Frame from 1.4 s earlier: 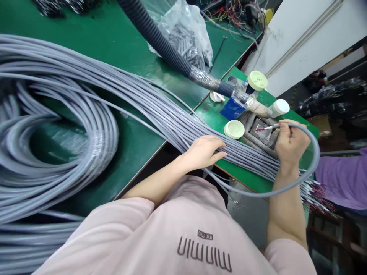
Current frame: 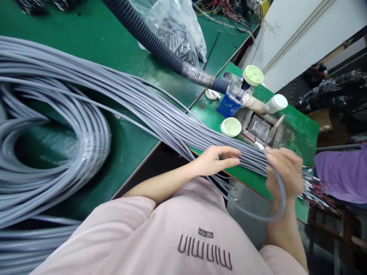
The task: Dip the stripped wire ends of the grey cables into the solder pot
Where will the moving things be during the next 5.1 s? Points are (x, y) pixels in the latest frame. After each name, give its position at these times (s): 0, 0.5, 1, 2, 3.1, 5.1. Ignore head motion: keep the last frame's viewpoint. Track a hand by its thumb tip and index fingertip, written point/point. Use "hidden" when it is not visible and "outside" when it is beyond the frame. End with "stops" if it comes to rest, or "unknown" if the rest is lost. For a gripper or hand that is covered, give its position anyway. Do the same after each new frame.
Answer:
grey cable with stripped wire ends: (281, 187) (243, 185) (245, 189) (245, 183) (283, 169) hidden
left hand: (239, 161)/(241, 156) (248, 181)/(250, 182) (242, 170)/(237, 168) (245, 169)/(237, 168) (239, 156)/(239, 155) (268, 261)/(275, 258)
right hand: (265, 165)/(266, 157) (244, 188)/(242, 191) (237, 187)/(238, 193) (235, 180)/(239, 168) (272, 137)/(274, 142) (274, 214)/(272, 209)

